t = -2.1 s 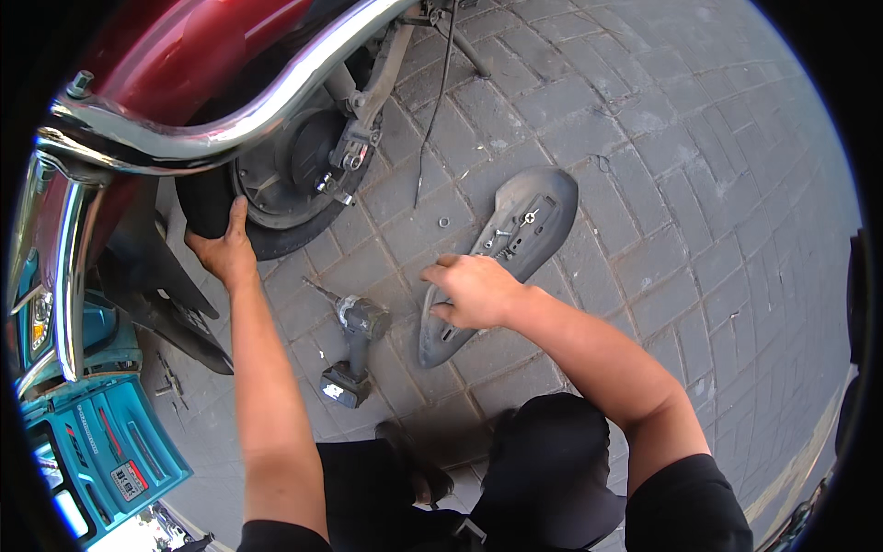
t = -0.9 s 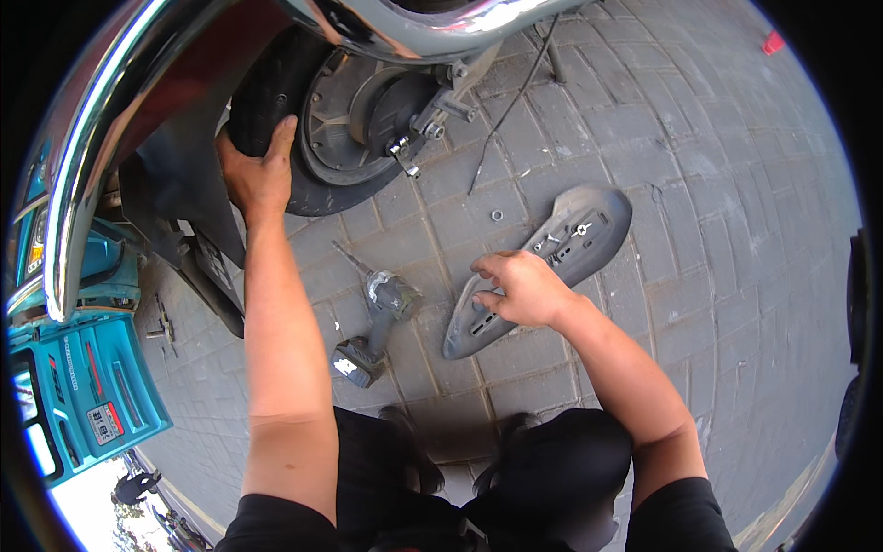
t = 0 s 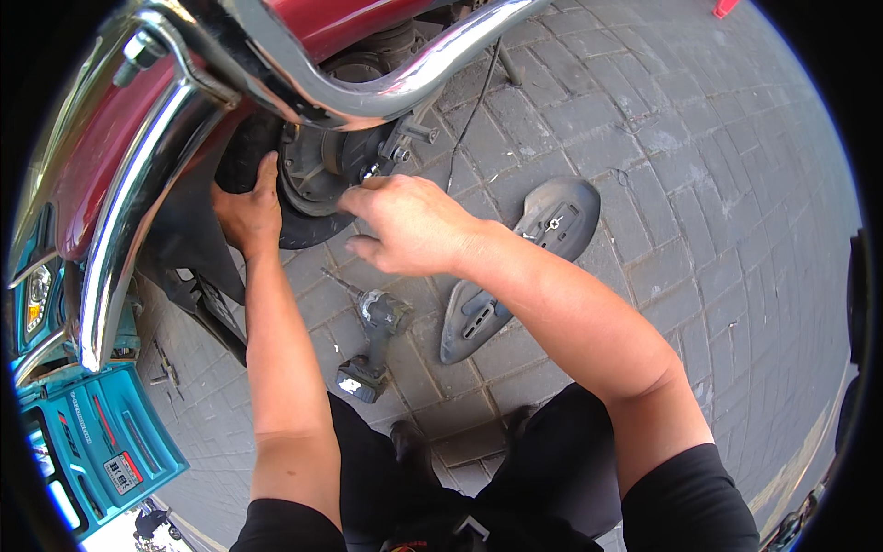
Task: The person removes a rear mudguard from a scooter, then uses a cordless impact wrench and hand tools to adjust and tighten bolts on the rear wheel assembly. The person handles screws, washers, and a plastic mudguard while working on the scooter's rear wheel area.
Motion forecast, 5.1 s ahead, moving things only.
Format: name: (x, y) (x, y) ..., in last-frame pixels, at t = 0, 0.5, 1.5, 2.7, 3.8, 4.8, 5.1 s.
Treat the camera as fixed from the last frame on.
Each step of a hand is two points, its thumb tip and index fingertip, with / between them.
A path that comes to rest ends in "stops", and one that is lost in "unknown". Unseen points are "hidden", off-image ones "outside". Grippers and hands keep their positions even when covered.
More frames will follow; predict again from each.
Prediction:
scooter wheel with black tire: (324, 155) (324, 149) (330, 130) stops
small silver bolt: hidden hidden hidden (571, 203) (528, 194) (498, 174) hidden
left hand: (276, 147)/(223, 158) (273, 165)/(217, 178) (383, 183)/(381, 188) (466, 246)/(457, 246) (423, 179)/(422, 181) (375, 116)/(381, 107) (383, 130)/(385, 121)
right hand: (368, 244)/(361, 211) (402, 288)/(399, 261) (487, 219)/(492, 200) (571, 208)/(564, 207) (520, 197)/(520, 199) (492, 184)/(479, 178) (462, 128)/(447, 103)

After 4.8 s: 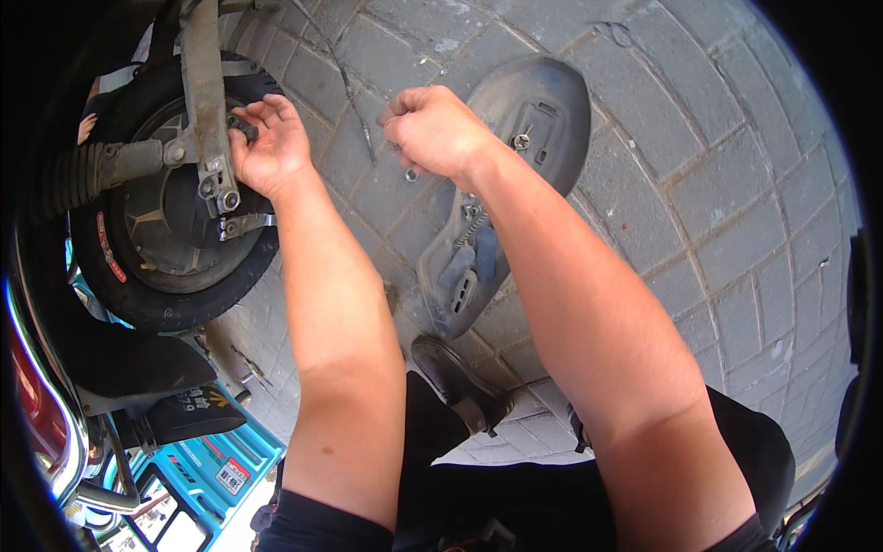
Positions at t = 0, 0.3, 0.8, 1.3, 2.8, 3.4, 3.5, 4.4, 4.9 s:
small silver bolt: (382, 119) hidden hidden hidden hidden (233, 117) (233, 117) hidden hidden
left hand: (231, 131)/(237, 113) (250, 136)/(253, 121) (252, 139)/(257, 110) (246, 131)/(252, 110) (229, 129)/(234, 115) (365, 165)/(363, 162) (393, 180)/(390, 177) (384, 213)/(385, 213) (354, 191)/(358, 190)
right hand: (391, 130)/(383, 121) (304, 90)/(287, 63) (263, 86)/(257, 86) (248, 110)/(244, 110) (242, 123)/(252, 104) (366, 25)/(374, 25) (411, 63)/(418, 60) (490, 192)/(490, 178) (470, 189)/(470, 179)

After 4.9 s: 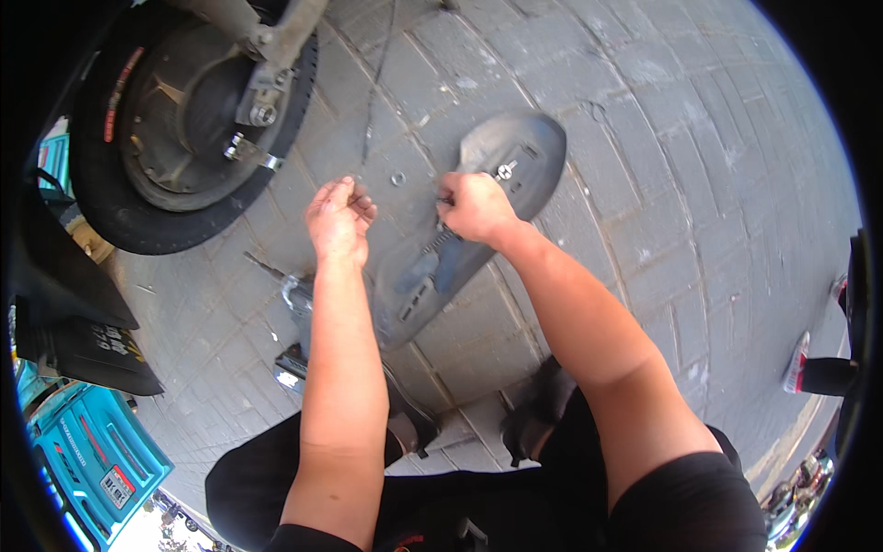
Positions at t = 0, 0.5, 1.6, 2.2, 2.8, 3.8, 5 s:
left hand: (346, 175)/(348, 177) (312, 79)/(324, 74) (321, 87)/(324, 77) (265, 78)/(283, 51) (270, 67)/(279, 56) (266, 64)/(275, 51) (269, 71)/(268, 50)
right hand: (446, 204)/(446, 198) (367, 77)/(364, 72) (360, 73)/(357, 68) (296, 40)/(292, 39) (280, 48)/(270, 48) (353, 56)/(346, 60) (294, 64)/(277, 52)

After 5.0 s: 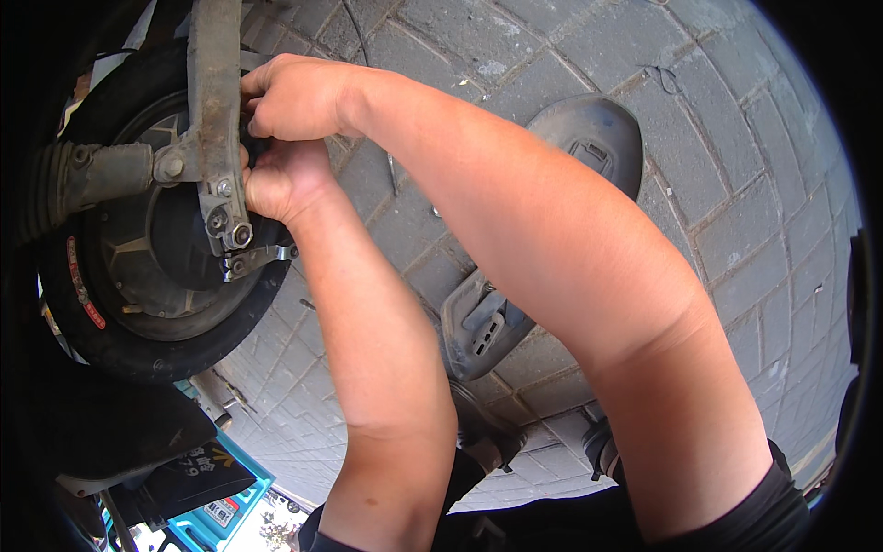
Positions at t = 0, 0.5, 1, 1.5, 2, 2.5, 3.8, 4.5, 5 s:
left hand: (230, 150)/(225, 116) (227, 142)/(224, 114) (230, 143)/(246, 117) (235, 138)/(250, 121) (236, 144)/(249, 127) (239, 149)/(237, 122) (238, 141)/(244, 106) (230, 142)/(236, 104) (224, 151)/(233, 121)
right hand: (255, 130)/(234, 118) (249, 138)/(238, 119) (288, 98)/(280, 90) (236, 84)/(244, 81) (215, 115)/(222, 115) (231, 124)/(222, 117) (261, 93)/(266, 48) (252, 136)/(259, 104) (259, 139)/(255, 112)

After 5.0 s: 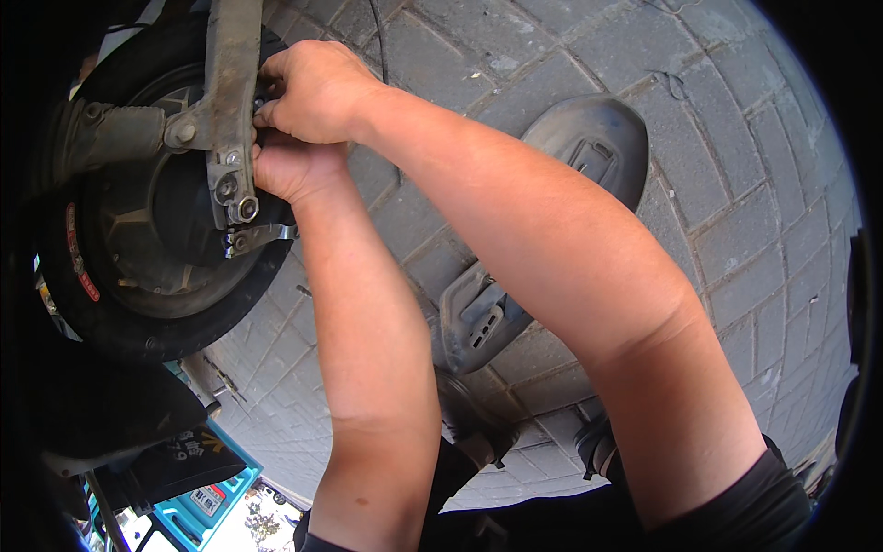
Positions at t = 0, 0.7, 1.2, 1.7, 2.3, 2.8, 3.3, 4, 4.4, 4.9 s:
small silver flange nut: hidden hidden hidden hidden hidden (276, 92) (265, 107) hidden hidden hidden
left hand: (233, 127)/(243, 98) (245, 120)/(259, 94) (358, 163)/(316, 160) (363, 113)/(344, 109) (343, 134)/(353, 129) (258, 136)/(263, 95) (245, 118)/(258, 83) stops
right hand: (268, 117)/(266, 91) (294, 92)/(297, 78) (410, 94)/(410, 94) (447, 131)/(447, 129) (377, 148)/(366, 132) (281, 102)/(281, 88) (280, 107)/(275, 94) (269, 99)/(283, 94) (278, 120)/(287, 103) (312, 121)/(300, 98)

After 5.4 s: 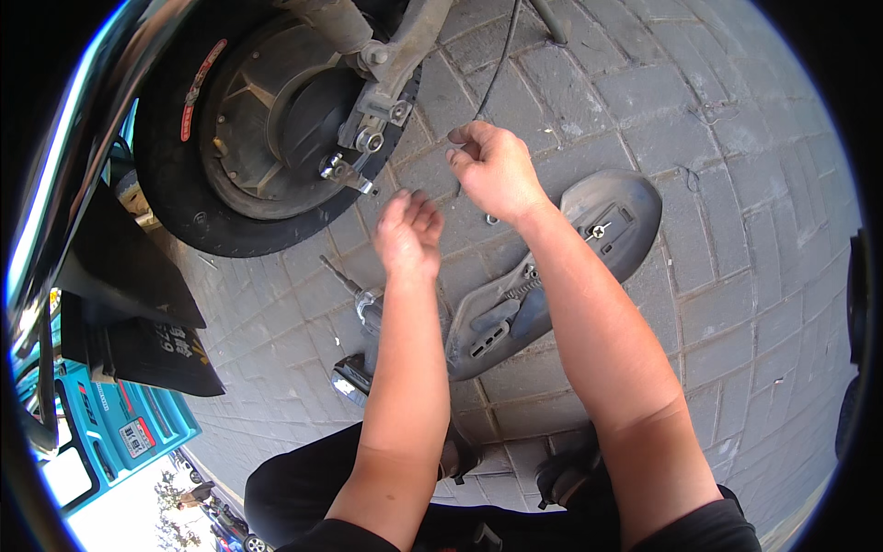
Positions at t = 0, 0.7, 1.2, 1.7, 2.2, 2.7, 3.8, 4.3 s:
left hand: (403, 191)/(406, 190) (328, 172)/(335, 167) (303, 191)/(302, 186) (360, 158)/(364, 157) (339, 169)/(343, 175) (220, 209)/(165, 248) (212, 188)/(169, 190) (211, 195)/(170, 198)
right hand: (456, 156)/(456, 141) (388, 150)/(401, 135) (359, 167)/(394, 142) (398, 148)/(402, 127) (395, 133)/(393, 117) (380, 138)/(396, 138) (357, 148)/(387, 158) (352, 156)/(382, 156)

